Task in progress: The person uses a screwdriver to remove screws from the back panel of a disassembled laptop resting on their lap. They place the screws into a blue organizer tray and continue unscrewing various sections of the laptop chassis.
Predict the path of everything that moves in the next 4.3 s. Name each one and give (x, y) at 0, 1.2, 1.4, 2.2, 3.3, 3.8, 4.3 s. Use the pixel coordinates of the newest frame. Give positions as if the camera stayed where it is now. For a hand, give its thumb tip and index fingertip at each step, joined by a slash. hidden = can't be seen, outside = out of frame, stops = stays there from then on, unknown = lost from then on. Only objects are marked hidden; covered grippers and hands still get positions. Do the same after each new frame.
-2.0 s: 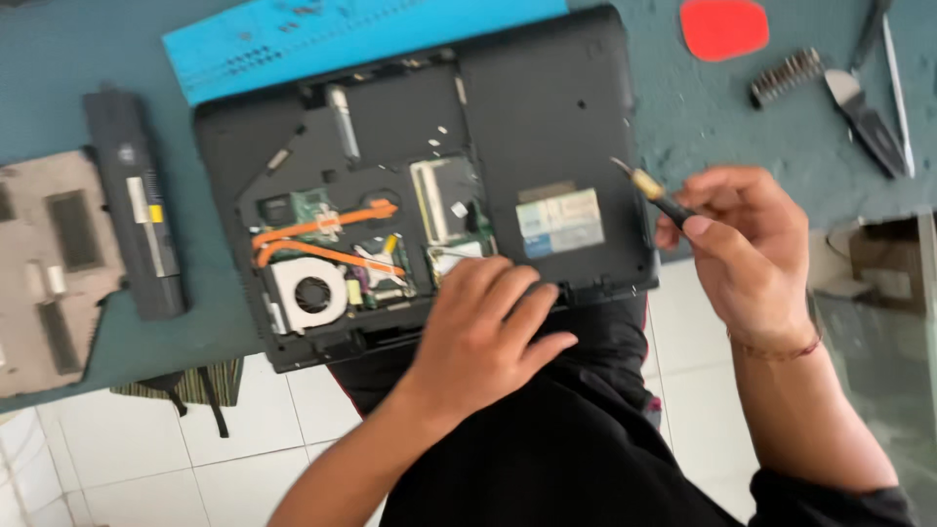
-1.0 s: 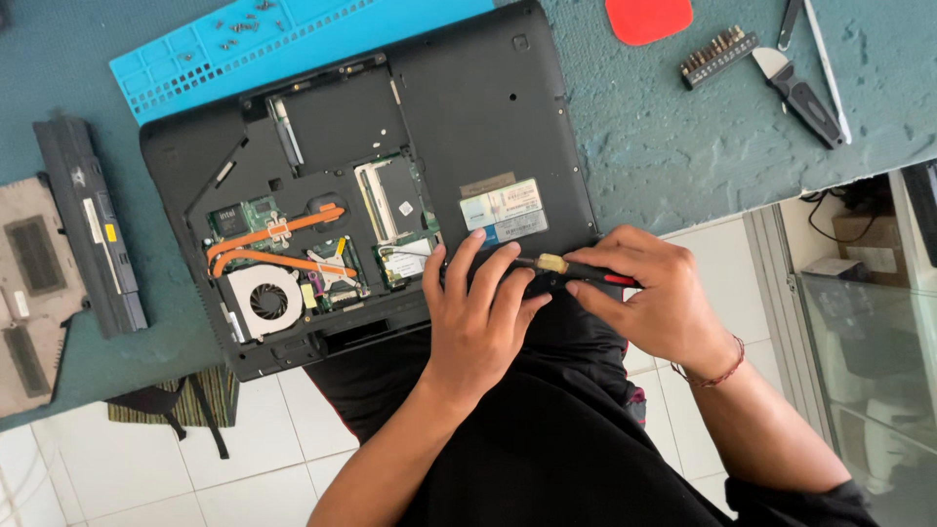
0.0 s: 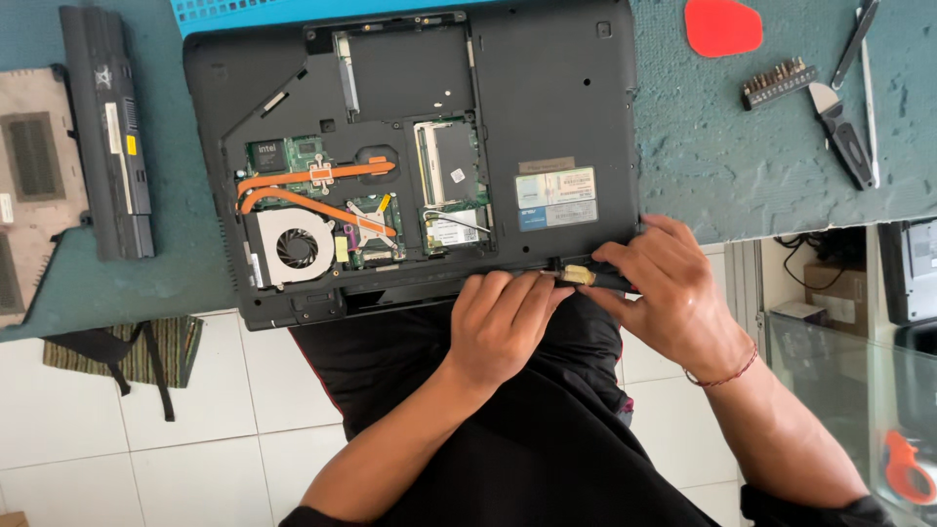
black screwdriver with yellowish collar: (600, 280) (686, 260) (668, 271) (734, 279) (732, 272) (729, 266) (721, 275)
left hand: (566, 283)/(550, 279) (317, 332)/(218, 318) (375, 348)/(237, 294) (311, 347)/(203, 378) (330, 340)/(223, 375) stops
right hand: (589, 276)/(594, 253) (603, 284)/(651, 242) (587, 294)/(646, 233) (623, 285)/(705, 315) (634, 280)/(710, 310) (620, 279)/(705, 296) (616, 279)/(682, 220)

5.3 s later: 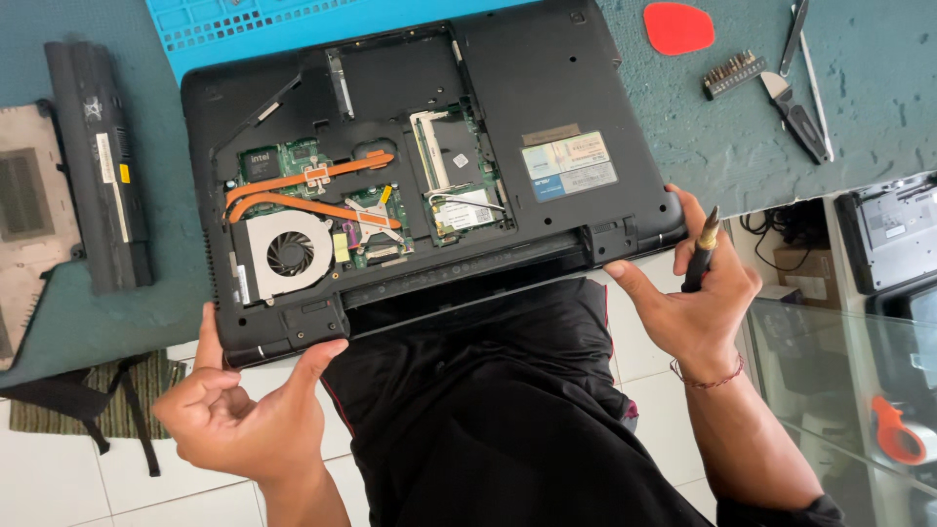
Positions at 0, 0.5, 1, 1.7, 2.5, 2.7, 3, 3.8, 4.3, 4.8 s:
black screwdriver with yellowish collar: (701, 258) (733, 257) (730, 249) (646, 251) (650, 219) (680, 193) (562, 240) (503, 201) (306, 306) (266, 345)
left hand: (337, 349)/(227, 394) (324, 350)/(223, 384) (332, 318)/(249, 374) (343, 315)/(267, 359) (338, 333)/(263, 341) (331, 334)/(242, 329) (329, 318)/(279, 313) (322, 340)/(255, 309) (329, 335)/(303, 322) (308, 343)/(296, 331)
right hand: (606, 262)/(668, 204) (630, 275)/(705, 283) (655, 246)/(699, 279) (595, 267)/(645, 197) (605, 267)/(636, 185) (636, 223)/(679, 226) (561, 247)/(582, 256) (513, 211)/(518, 187) (311, 314)/(305, 277) (262, 356)/(266, 335)

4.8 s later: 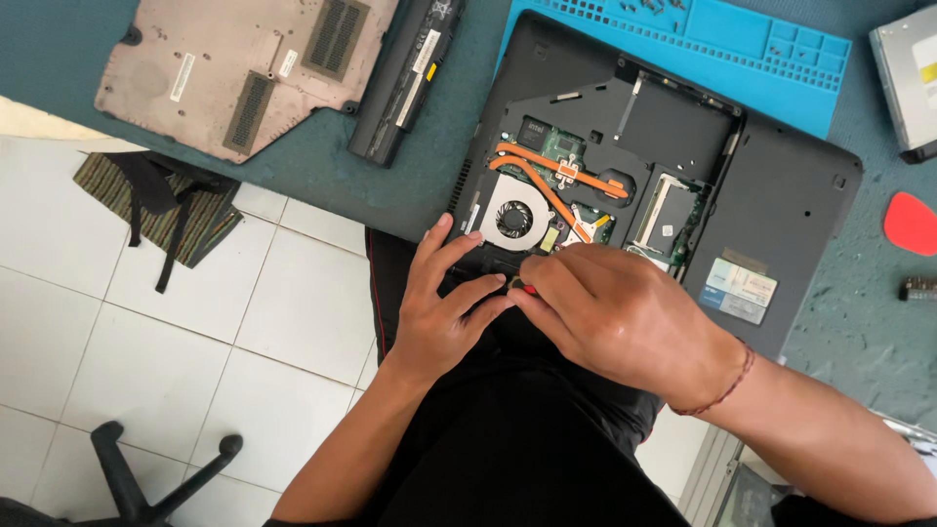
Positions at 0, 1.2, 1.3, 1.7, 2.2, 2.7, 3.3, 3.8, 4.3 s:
left hand: (510, 297)/(503, 281) (502, 297)/(461, 250) (500, 296)/(459, 248) (502, 298)/(463, 253) (501, 296)/(477, 261) (498, 294)/(489, 266) stops
right hand: (516, 295)/(533, 281) (494, 320)/(539, 315) (526, 297)/(528, 318) (495, 326)/(511, 297) (532, 280)/(509, 298) (516, 288)/(501, 295) (511, 274)/(533, 299) (531, 292)/(488, 287) (486, 317)/(494, 282)

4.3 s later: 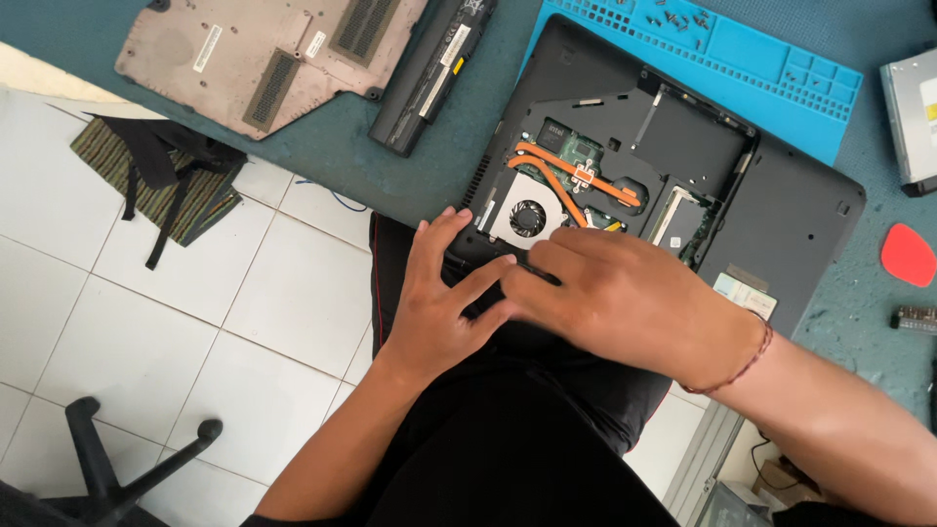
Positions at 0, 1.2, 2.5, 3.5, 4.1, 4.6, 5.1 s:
right hand: (504, 310)/(515, 276) (542, 287)/(518, 286) (539, 275)/(519, 284) (525, 284)/(519, 289) (539, 292)/(513, 283) (511, 305)/(521, 283) (535, 291)/(512, 289)

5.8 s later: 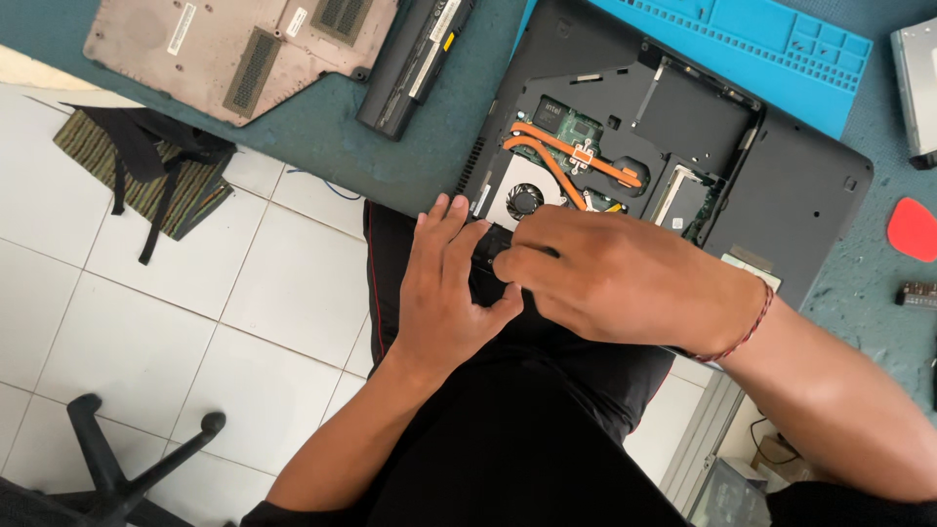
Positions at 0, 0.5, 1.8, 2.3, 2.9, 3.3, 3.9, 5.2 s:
black screwdriver with yellowish collar: hidden hidden hidden hidden hidden (553, 273) (730, 261) (724, 263)
left hand: (513, 273)/(484, 224) (533, 281)/(486, 228) (516, 278)/(501, 239) (521, 275)/(502, 243) (521, 272)/(502, 243) (515, 275)/(501, 248) (404, 297)/(481, 229) (494, 361)/(473, 263)
right hand: (532, 268)/(516, 276) (521, 264)/(504, 265) (518, 274)/(515, 270) (557, 275)/(523, 284) (558, 276)/(497, 282) (571, 265)/(526, 271) (749, 243)/(762, 233) (750, 247)/(760, 239)

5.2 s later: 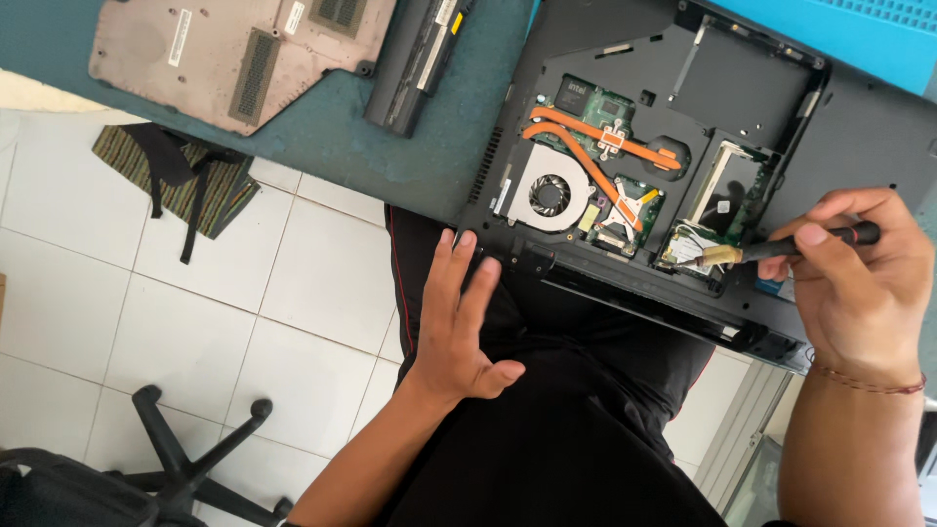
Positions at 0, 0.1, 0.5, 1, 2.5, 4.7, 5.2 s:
black laptop with exposed internals: (709, 173) (709, 173) (709, 173) (709, 173) (714, 178) (788, 197) (714, 184)
black screwdriver with yellowish collar: (776, 247) (774, 248) (761, 245) (623, 248) (885, 365) hidden (914, 365)
left hand: (520, 371)/(493, 266) (539, 365)/(523, 275) (545, 348)/(500, 260) (518, 331)/(485, 263) (553, 285)/(464, 202) (506, 284)/(482, 152) (536, 267)/(476, 192)
right hand: (807, 229)/(820, 219) (806, 230)/(819, 217) (789, 225)/(808, 215) (617, 231)/(644, 235) (935, 379)/(918, 383) unknown

